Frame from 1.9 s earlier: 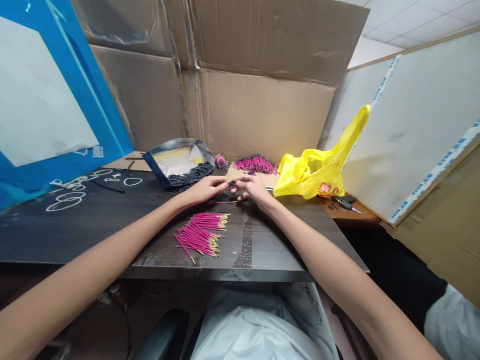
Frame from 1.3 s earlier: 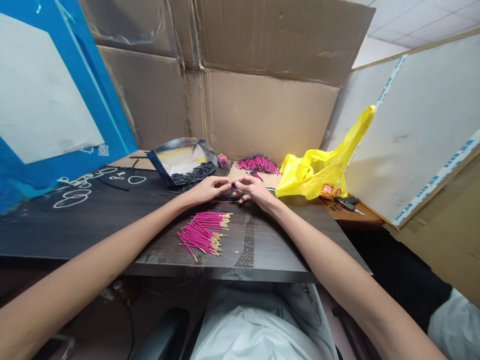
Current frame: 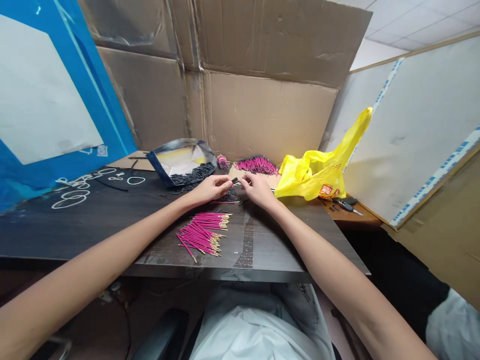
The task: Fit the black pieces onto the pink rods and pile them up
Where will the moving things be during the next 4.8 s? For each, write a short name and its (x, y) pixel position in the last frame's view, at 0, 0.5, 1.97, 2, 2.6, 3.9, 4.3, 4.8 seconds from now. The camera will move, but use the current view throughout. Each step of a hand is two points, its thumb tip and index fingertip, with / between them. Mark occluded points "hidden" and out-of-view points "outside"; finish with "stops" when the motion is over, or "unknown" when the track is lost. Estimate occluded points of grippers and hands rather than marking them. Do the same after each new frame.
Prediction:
small bunch of pink rods with black tips: (234, 181) (233, 183) (235, 181) (237, 178) (263, 156) (268, 164) stops
left hand: (236, 184)/(230, 191) (236, 185)/(233, 191) (237, 184)/(234, 195) (237, 183)/(233, 195) (234, 182)/(235, 193) (230, 191)/(232, 194) stops
right hand: (240, 181)/(241, 186) (233, 183)/(233, 184) (231, 180)/(237, 185) (231, 180)/(237, 185) (257, 159)/(260, 162) (271, 166)/(268, 166) stops

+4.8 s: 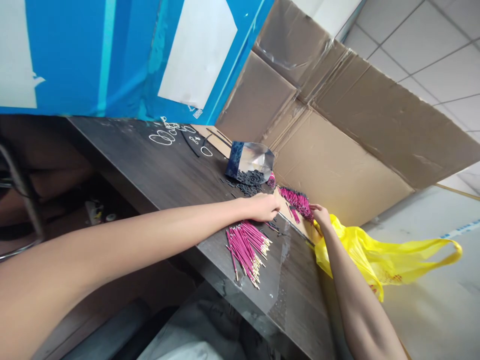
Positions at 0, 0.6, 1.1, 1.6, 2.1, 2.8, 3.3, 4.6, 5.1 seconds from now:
single pink rod with gold tip: (272, 227) (272, 227) (272, 227) (266, 215) (260, 214) (276, 221) (277, 226) (282, 224) (280, 219)
left hand: (276, 213)/(273, 216) (272, 217)/(275, 220) (269, 223)/(268, 225) (266, 208)/(262, 208) (258, 217)/(253, 213) (277, 226)/(273, 226) (277, 232)/(272, 230) (287, 228)/(276, 226) (290, 225)/(277, 221)
right hand: (312, 212)/(309, 207) (291, 235)/(286, 228) (284, 233)/(279, 232) (284, 234)/(283, 237) (284, 234)/(283, 238) (289, 233)/(286, 234) (289, 233)/(286, 235) (291, 234)/(286, 229) (282, 227)/(280, 230)

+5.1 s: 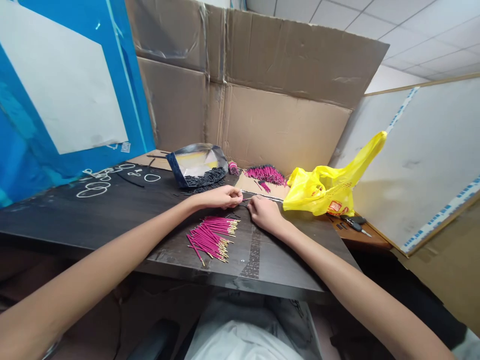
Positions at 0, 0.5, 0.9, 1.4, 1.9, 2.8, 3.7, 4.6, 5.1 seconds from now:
left hand: (248, 202)/(239, 205) (247, 203)/(238, 206) (248, 204)/(238, 207) (247, 208)/(240, 209) (248, 210)/(240, 212) (252, 205)/(247, 209) (253, 202)/(249, 203) (253, 205)/(253, 205) (249, 196)/(246, 201)

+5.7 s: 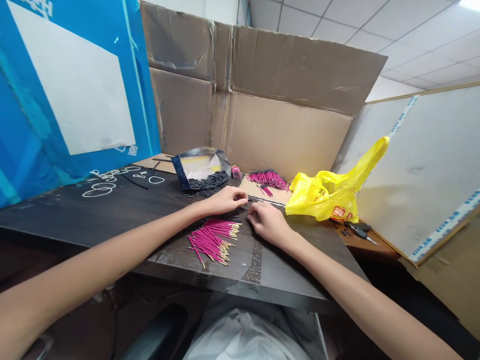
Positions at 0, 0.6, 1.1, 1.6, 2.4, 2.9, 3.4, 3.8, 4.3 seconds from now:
single pink rod with gold tip: (247, 202) (248, 202) (252, 194) (268, 191) (267, 192) hidden hidden hidden hidden
small black piece: (251, 201) (252, 190) (247, 182) (264, 185) (262, 187) hidden hidden hidden hidden
left hand: (250, 202)/(247, 206) (258, 195)/(253, 200) (254, 188)/(248, 193) (254, 190)/(254, 188) (248, 206)/(251, 209) (222, 227)/(225, 221) (222, 226)/(223, 221) (221, 224)/(225, 218) (227, 220)/(224, 219)
right hand: (250, 217)/(250, 219) (246, 211)/(248, 215) (255, 204)/(256, 203) (272, 193)/(270, 194) (273, 197)/(270, 197) (246, 219)/(245, 220) (244, 222)/(242, 224) (249, 217)/(241, 218) (246, 216)/(237, 216)

